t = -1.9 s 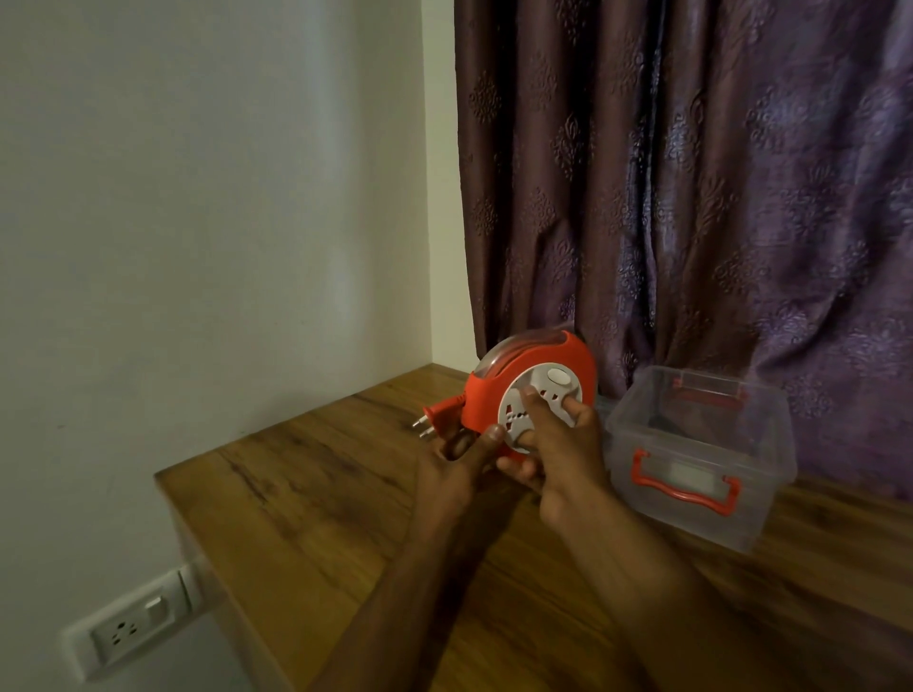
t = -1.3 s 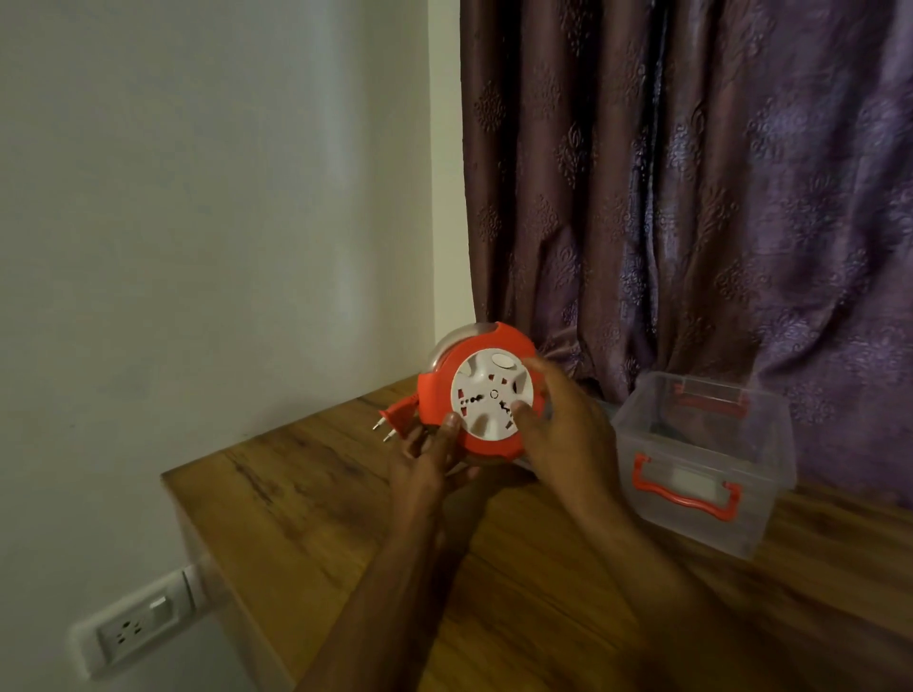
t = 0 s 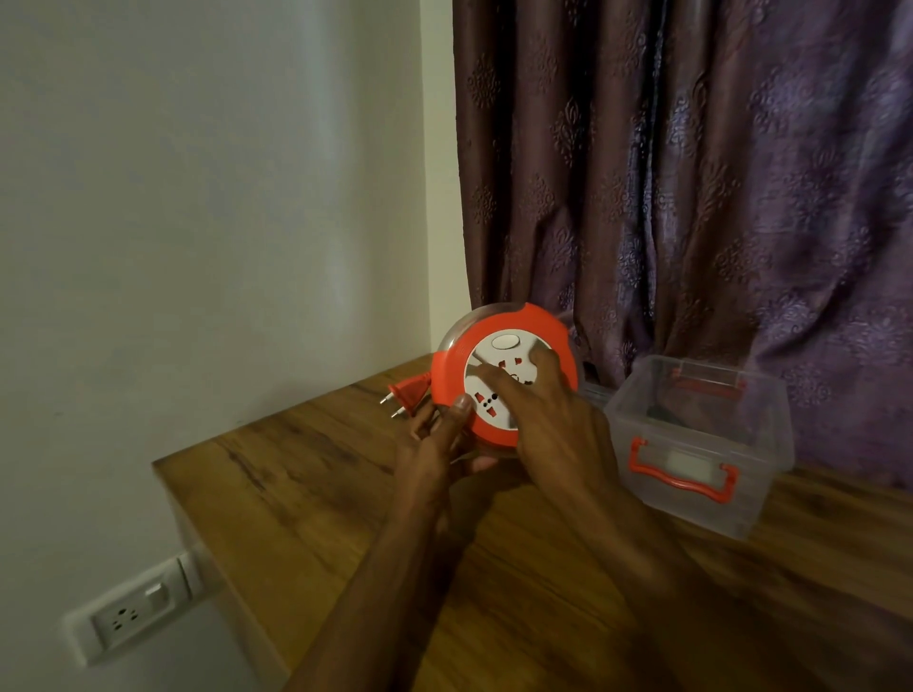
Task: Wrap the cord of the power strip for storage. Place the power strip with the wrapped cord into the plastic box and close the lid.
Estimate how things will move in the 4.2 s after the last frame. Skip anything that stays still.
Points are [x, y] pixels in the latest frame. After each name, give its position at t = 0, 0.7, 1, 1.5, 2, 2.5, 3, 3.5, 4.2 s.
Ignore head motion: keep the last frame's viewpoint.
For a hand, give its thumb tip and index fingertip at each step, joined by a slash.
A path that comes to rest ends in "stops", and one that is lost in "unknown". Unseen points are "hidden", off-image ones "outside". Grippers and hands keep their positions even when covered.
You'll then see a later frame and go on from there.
red and white power strip reel: [505, 375] [513, 379] [506, 376] [480, 424] [469, 485] [482, 493] stops
clear plastic box with red handles: [696, 439] [696, 439] [696, 439] [696, 439] [696, 439] [696, 439] [728, 465] [748, 602] [692, 613]
left hand: [470, 399]/[463, 386] [483, 402]/[471, 387] [474, 399]/[462, 386] [435, 413]/[438, 417] [421, 449]/[419, 467] [433, 406]/[416, 396] [665, 470]/[684, 440] [649, 635]/[689, 566] [573, 522]/[560, 472]
right hand: [489, 411]/[483, 354] [495, 412]/[511, 347] [498, 399]/[510, 334] [559, 352]/[558, 351] [552, 373]/[560, 385] [676, 366]/[673, 373] [778, 388]/[768, 380] [760, 431]/[735, 419] [619, 405]/[598, 382]

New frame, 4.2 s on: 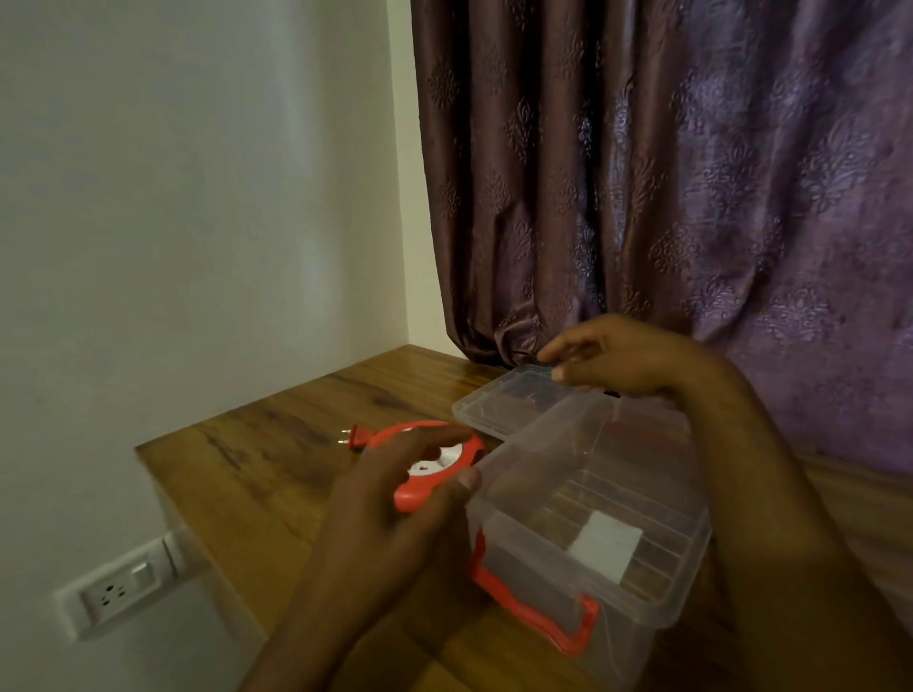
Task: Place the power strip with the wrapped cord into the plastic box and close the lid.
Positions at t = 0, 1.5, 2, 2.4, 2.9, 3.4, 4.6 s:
red and white power strip reel: [425, 462] [414, 329] [612, 394] [630, 449] [613, 497] [617, 503] [415, 454]
clear plastic box with red handles: [592, 528] [592, 528] [592, 528] [592, 528] [592, 528] [592, 528] [430, 471]
left hand: [479, 466]/[478, 429] [409, 366]/[323, 318] [466, 346]/[506, 385] [549, 495]/[540, 477] [552, 491]/[548, 492] [556, 465]/[543, 474] [352, 394]/[337, 383]
right hand: [552, 378]/[536, 358] [458, 299]/[475, 273] [635, 329]/[607, 314] [616, 387]/[588, 372] [586, 426]/[571, 424] [584, 427]/[579, 422] [537, 418]/[547, 434]

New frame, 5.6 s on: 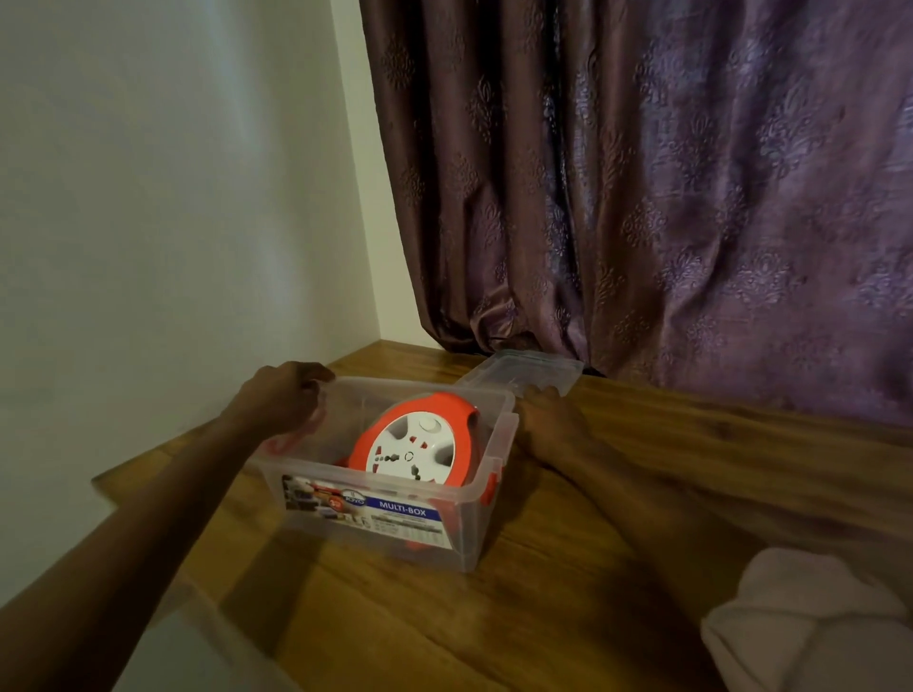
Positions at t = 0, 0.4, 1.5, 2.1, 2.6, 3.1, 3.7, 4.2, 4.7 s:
clear plastic box with red handles: [389, 471] [374, 501] stops
clear plastic lid: [519, 378] [504, 326] [372, 400] [364, 430] [372, 431] [376, 431] [391, 423] stops
left hand: [309, 384]/[328, 373] [299, 373]/[320, 364] [276, 381]/[272, 394] [271, 404]/[259, 420] [284, 403]/[270, 418] [298, 407]/[307, 434] [294, 394]/[285, 402] [452, 422]/[455, 392] [445, 427]/[454, 397]
right hand: [512, 425]/[508, 398] [537, 313]/[544, 313] [481, 390]/[497, 428] [480, 416]/[517, 454] [476, 433]/[501, 461] [464, 427]/[465, 362] [313, 494]/[317, 412] [498, 403]/[500, 424] [502, 390]/[531, 388]

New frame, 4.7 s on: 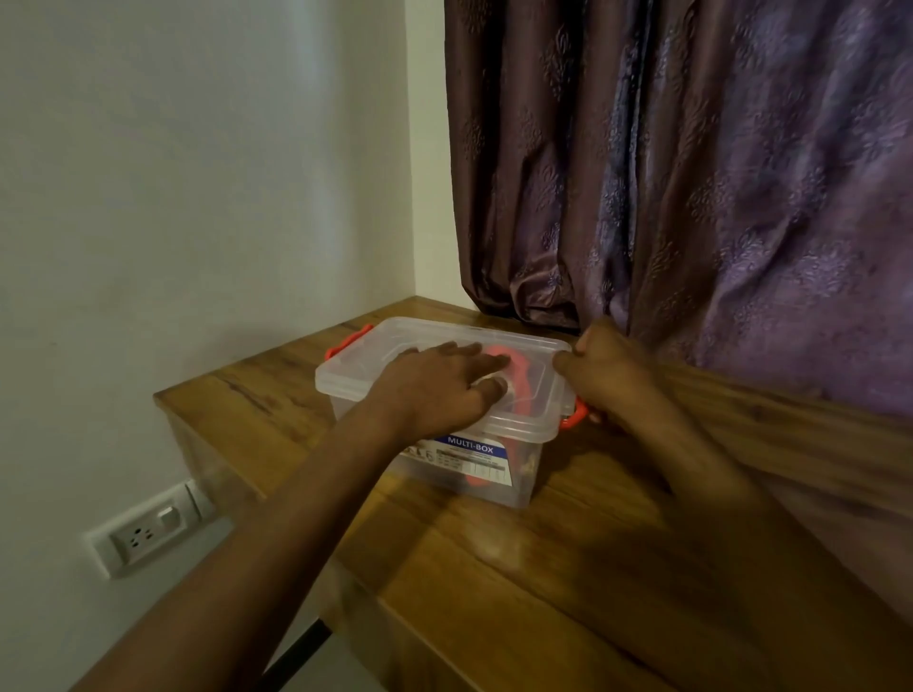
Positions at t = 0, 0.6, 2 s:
clear plastic box with red handles: [451, 435] [464, 427] [523, 332]
left hand: [503, 375]/[508, 350] [460, 416]/[459, 363] [486, 358]/[466, 296]
right hand: [556, 348]/[583, 349] [536, 351]/[538, 329] [540, 347]/[556, 293]

